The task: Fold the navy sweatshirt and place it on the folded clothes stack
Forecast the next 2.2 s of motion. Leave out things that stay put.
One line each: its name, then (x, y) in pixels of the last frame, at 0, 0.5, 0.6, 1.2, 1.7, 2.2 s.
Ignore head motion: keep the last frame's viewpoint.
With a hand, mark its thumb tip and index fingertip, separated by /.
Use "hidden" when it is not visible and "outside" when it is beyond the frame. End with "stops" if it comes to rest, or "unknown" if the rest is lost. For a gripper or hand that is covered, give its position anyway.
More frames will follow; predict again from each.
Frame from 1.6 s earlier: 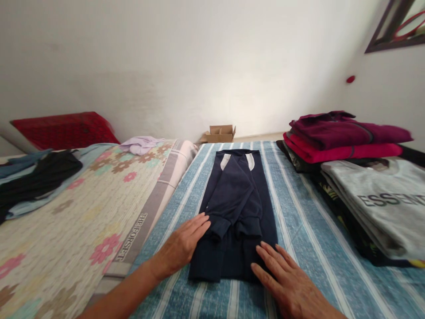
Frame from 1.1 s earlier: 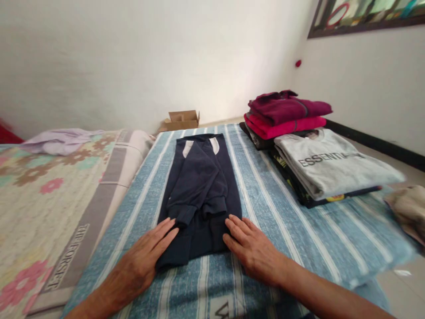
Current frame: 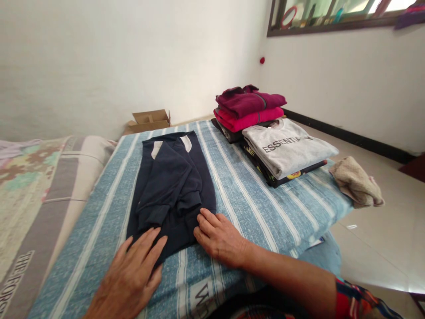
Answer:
left hand: (157, 262)/(168, 240) (171, 244)/(174, 224) (169, 243)/(174, 223) (155, 244)/(171, 227) (148, 256)/(172, 227) (123, 277)/(146, 244)
right hand: (199, 239)/(197, 231) (199, 223)/(195, 222) (200, 221)/(195, 221) (212, 215)/(197, 202) (203, 227)/(191, 212) (203, 228)/(191, 214)

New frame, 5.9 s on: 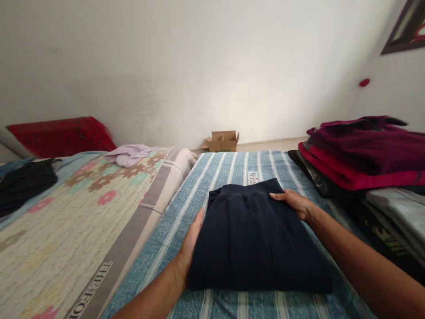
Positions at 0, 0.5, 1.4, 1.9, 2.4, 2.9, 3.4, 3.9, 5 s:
left hand: (207, 207)/(230, 222) (222, 214)/(226, 213) (206, 248)/(194, 270) (208, 247)/(196, 268) (206, 241)/(203, 236) (258, 229)/(252, 208) unknown
right hand: (270, 198)/(269, 199) (266, 192)/(266, 191) (316, 245)/(314, 256) (315, 247)/(314, 258) (311, 243)/(319, 264) (256, 238)/(258, 218) (278, 242)/(284, 222) (285, 234)/(280, 217) (259, 210)/(264, 198)

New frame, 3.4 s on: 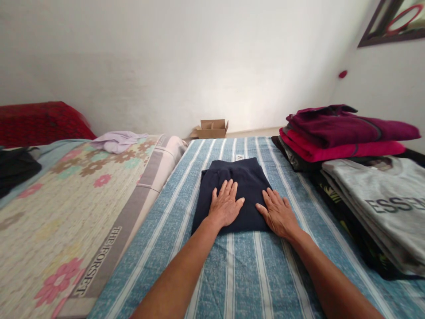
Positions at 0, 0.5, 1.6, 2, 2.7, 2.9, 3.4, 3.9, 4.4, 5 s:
right hand: (256, 204)/(262, 191) (260, 196)/(258, 186) (242, 183)/(246, 174) (264, 187)/(269, 189) (267, 196)/(271, 201) (263, 201)/(262, 202) (266, 210)/(262, 207) (263, 209)/(261, 205) (264, 210)/(262, 202) (264, 211)/(262, 202)

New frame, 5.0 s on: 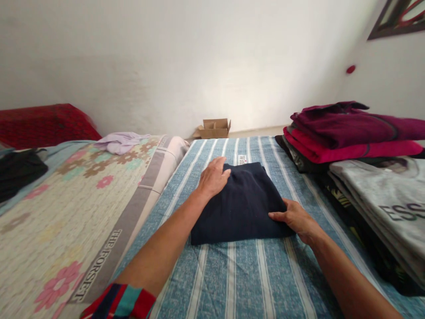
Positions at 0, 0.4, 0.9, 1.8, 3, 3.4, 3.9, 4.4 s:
left hand: (231, 172)/(228, 160) (248, 186)/(244, 176) (247, 185)/(245, 175) (256, 196)/(257, 185) stops
right hand: (268, 215)/(266, 205) (277, 207)/(280, 194) (264, 207)/(263, 196) (257, 216)/(253, 216) outside/(200, 316) (257, 225)/(253, 226) (255, 233)/(252, 243) unknown

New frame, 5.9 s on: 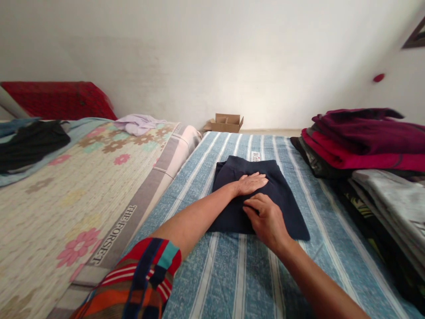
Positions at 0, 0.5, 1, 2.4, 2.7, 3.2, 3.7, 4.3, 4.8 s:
left hand: (264, 183)/(268, 182) (263, 183)/(268, 182) (266, 182)/(268, 181) (267, 188)/(268, 183) (268, 189)/(268, 183) (268, 190)/(268, 183) (257, 199)/(249, 185) (246, 183)/(237, 171) (244, 183)/(234, 171)

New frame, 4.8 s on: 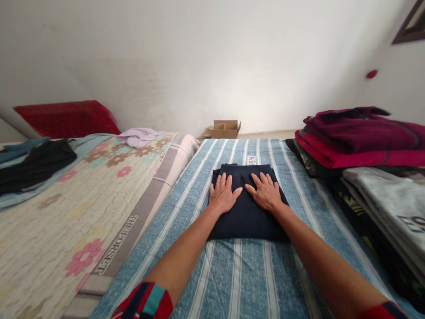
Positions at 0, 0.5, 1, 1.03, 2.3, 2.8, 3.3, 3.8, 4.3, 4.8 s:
navy sweatshirt: (247, 201) (247, 201) (247, 201) (247, 201) (240, 177) (220, 143) (246, 218) (247, 226) stops
left hand: (240, 187)/(230, 176) (239, 202)/(230, 188) (234, 217)/(226, 201) (233, 218)/(226, 201) (272, 214)/(246, 191) (236, 193)/(227, 163) (222, 261)/(238, 248) (203, 272)/(232, 256) (280, 247)/(277, 226) (281, 246)/(275, 225)
right hand: (246, 186)/(252, 175) (237, 217)/(241, 198) (236, 242)/(237, 210) (237, 242)/(237, 211) (235, 163)/(232, 160) (229, 125)/(231, 121) (294, 230)/(289, 230) (292, 247)/(296, 256) (297, 234)/(296, 230) (277, 207)/(273, 206)

